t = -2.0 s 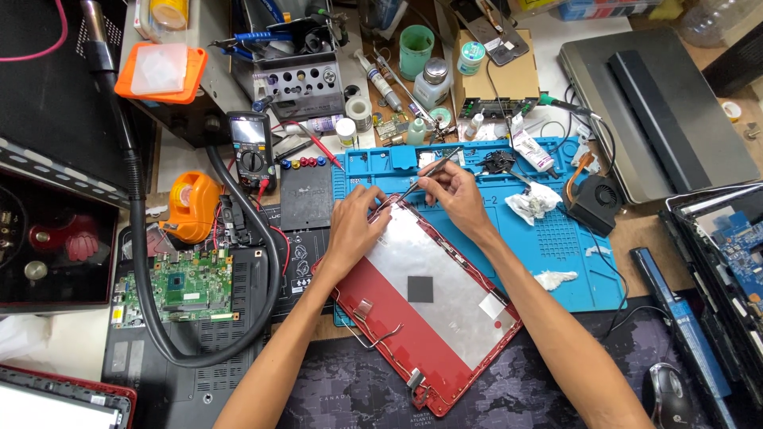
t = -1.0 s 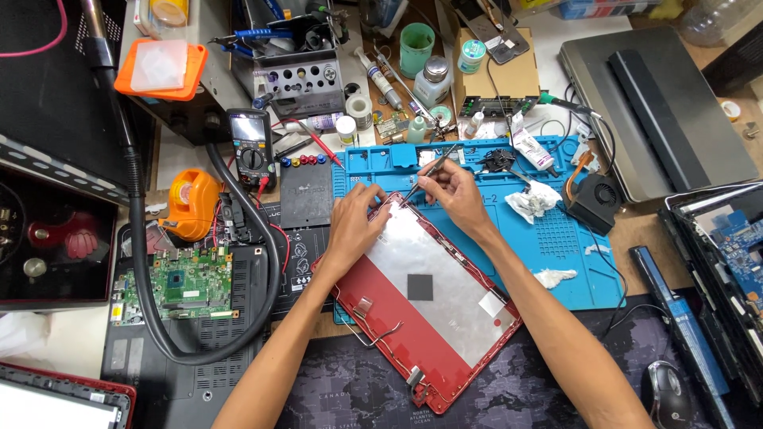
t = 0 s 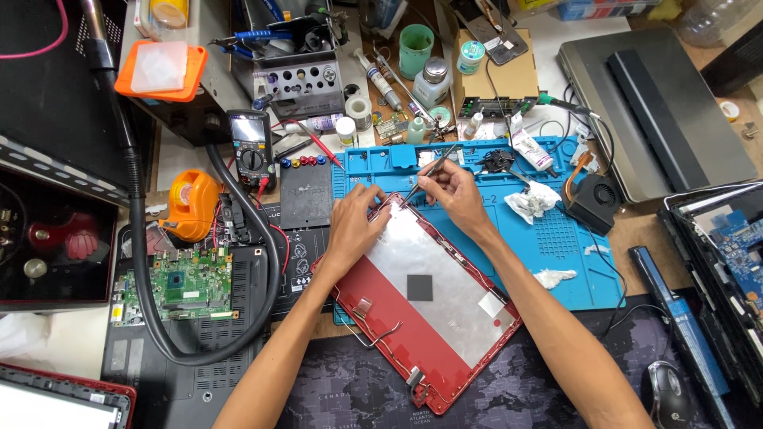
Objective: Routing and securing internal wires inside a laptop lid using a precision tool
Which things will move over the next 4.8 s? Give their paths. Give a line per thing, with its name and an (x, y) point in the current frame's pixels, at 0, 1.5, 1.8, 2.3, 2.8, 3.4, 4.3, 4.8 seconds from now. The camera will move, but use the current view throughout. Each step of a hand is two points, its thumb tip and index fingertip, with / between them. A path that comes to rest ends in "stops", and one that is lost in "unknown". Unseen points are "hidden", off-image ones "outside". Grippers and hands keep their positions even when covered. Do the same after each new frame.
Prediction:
metal tweezers: (429, 174) (429, 173) (429, 173) (429, 173) (432, 171) (421, 201) (377, 250) (412, 263)
thin white display cable: (365, 342) (365, 342) (365, 342) (365, 342) (365, 342) (365, 342) (365, 342) (408, 307)
left hand: (388, 211)/(386, 206) (388, 211)/(387, 205) (389, 210)/(388, 203) (389, 211)/(388, 204) (386, 211)/(386, 203) (341, 237)/(351, 221) (325, 263)/(338, 250) (340, 260)/(355, 244)
right hand: (419, 180)/(419, 173) (421, 179)/(419, 172) (420, 179)/(418, 173) (421, 179)/(418, 173) (426, 175)/(422, 168) (409, 206)/(410, 197) (366, 256)/(370, 246) (407, 268)/(404, 257)

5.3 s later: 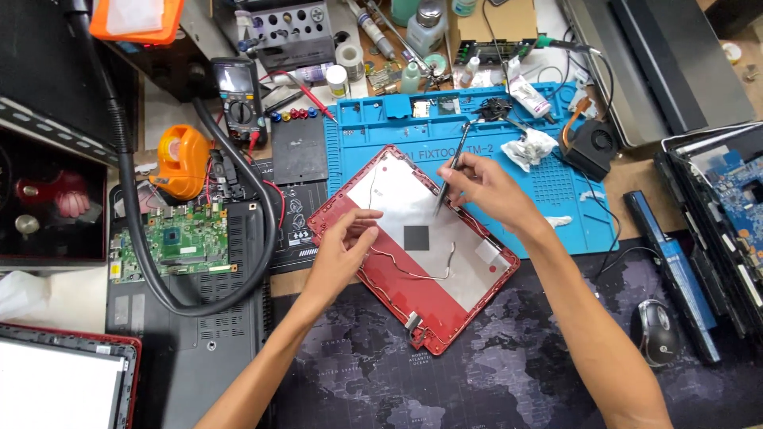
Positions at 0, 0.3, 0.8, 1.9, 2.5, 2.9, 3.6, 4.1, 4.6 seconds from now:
red laptop lid with silver lining: (415, 249) (415, 249) (418, 252) (411, 235) (424, 221) (426, 246) (403, 256) (401, 263) (401, 265)
metal tweezers: (453, 167) (468, 182) (459, 182) (496, 174) (507, 162) (475, 157) (390, 146) (419, 152) (491, 179)
thin white display cable: (411, 274) (411, 274) (411, 274) (403, 258) (427, 253) (449, 260) (430, 260) (426, 265) (426, 265)
left hand: (374, 232)/(383, 213) (378, 237)/(386, 220) (362, 202)/(360, 180) (322, 185)/(336, 185) (323, 221)/(328, 202) (347, 227)/(351, 251) (352, 231)/(329, 265) (360, 211)/(345, 228) (420, 212)/(415, 207)
right hand: (441, 175)/(441, 177) (462, 176)/(466, 200) (460, 195)/(465, 214) (495, 147)/(488, 164) (501, 160)/(496, 180) (462, 154)/(463, 173) (395, 160)/(402, 173) (415, 142)/(417, 144) (498, 173)/(489, 169)

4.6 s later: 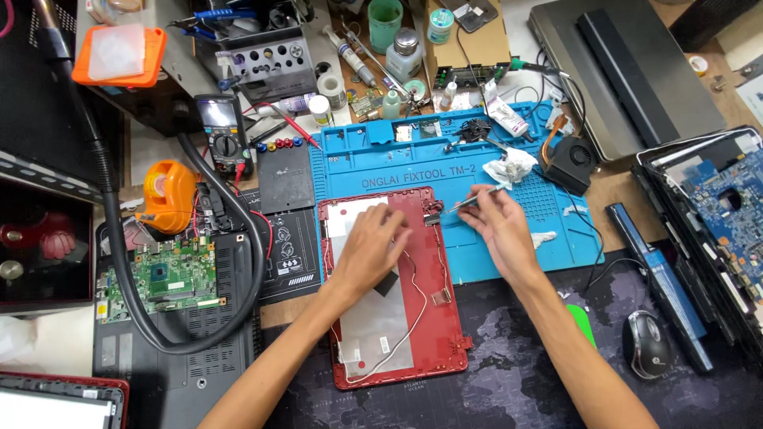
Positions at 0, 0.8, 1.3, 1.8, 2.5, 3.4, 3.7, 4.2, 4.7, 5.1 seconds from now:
metal tweezers: (475, 199) (488, 251) (486, 249) (483, 249) (482, 248) (482, 237) stops
thin white display cable: (416, 286) (421, 309) (422, 308) (423, 306) (425, 301) (424, 297) (425, 300) (422, 299) stops
left hand: (408, 234)/(402, 230) (437, 276)/(434, 268) (436, 275)/(435, 268) (434, 277)/(439, 265) (435, 276)/(438, 266) (428, 268)/(429, 263) (428, 268)/(430, 262) (430, 264)/(436, 246) stops
right hand: (481, 194)/(472, 189) (476, 253)/(478, 244) (474, 253)/(475, 244) (474, 251)/(476, 244) (472, 250)/(475, 241) (470, 237)/(476, 231) stops

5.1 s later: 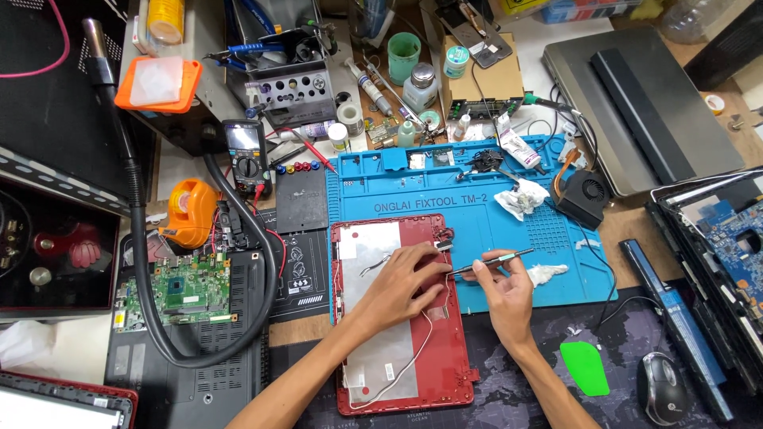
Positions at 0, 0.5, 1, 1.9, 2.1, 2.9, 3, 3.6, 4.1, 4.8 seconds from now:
red laptop lid with silver lining: (399, 313) (399, 313) (399, 313) (399, 313) (399, 313) (399, 309) (400, 310) (397, 292) (402, 306) (401, 307)
metal tweezers: (490, 262) (490, 262) (490, 262) (490, 261) (489, 261) (487, 260) (486, 259) (469, 222) (453, 211) (452, 214)
thin white display cable: (429, 321) (430, 319) (430, 319) (431, 321) (431, 321) (433, 304) (433, 304) (433, 304) (433, 304) (422, 284)
left hand: (441, 286)/(446, 272) (441, 287)/(446, 271) (441, 287)/(446, 272) (442, 286)/(446, 271) (441, 284)/(446, 269) (422, 221)/(415, 211) (424, 220)/(413, 216) (363, 205)/(362, 206) (380, 233)/(379, 217) (413, 254)/(410, 231)
right hand: (478, 265)/(482, 256) (478, 264)/(482, 256) (477, 265)/(482, 257) (478, 264)/(482, 256) (478, 263)/(482, 255) (476, 264)/(479, 254) (476, 264)/(479, 254) (460, 226)/(462, 213) (449, 213)/(448, 198) (448, 217)/(449, 200)

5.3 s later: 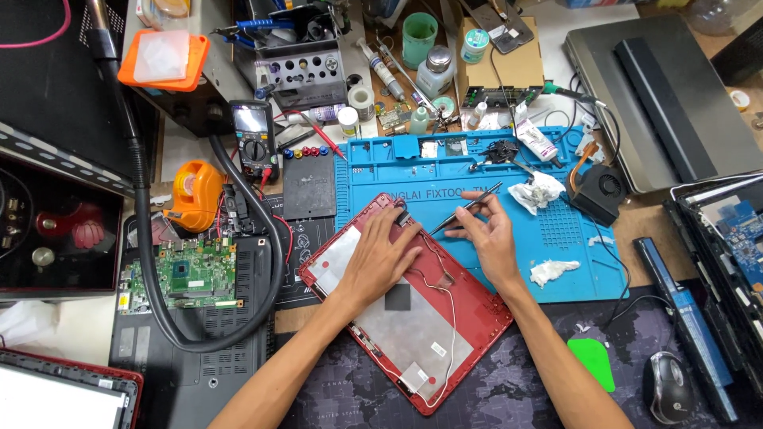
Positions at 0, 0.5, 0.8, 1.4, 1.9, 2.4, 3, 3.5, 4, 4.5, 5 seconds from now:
metal tweezers: (465, 210) (464, 210) (463, 212) (461, 212) (463, 212) (462, 212) (459, 199) (446, 192) stops
left hand: (421, 248)/(419, 226) (418, 246)/(419, 227) (416, 245)/(418, 228) (415, 246)/(419, 230) (415, 246)/(421, 229) (415, 245)/(419, 229) (405, 237)/(409, 222) (399, 234)/(404, 218) (398, 234)/(409, 219) (397, 238)/(415, 218) (396, 238)/(415, 215)
right hand: (460, 211)/(464, 195) (455, 214)/(459, 197) (454, 215)/(458, 199) (455, 216)/(459, 204) (459, 214)/(463, 204) (453, 216)/(458, 205) (454, 202)/(453, 186) (437, 197)/(437, 180) stops

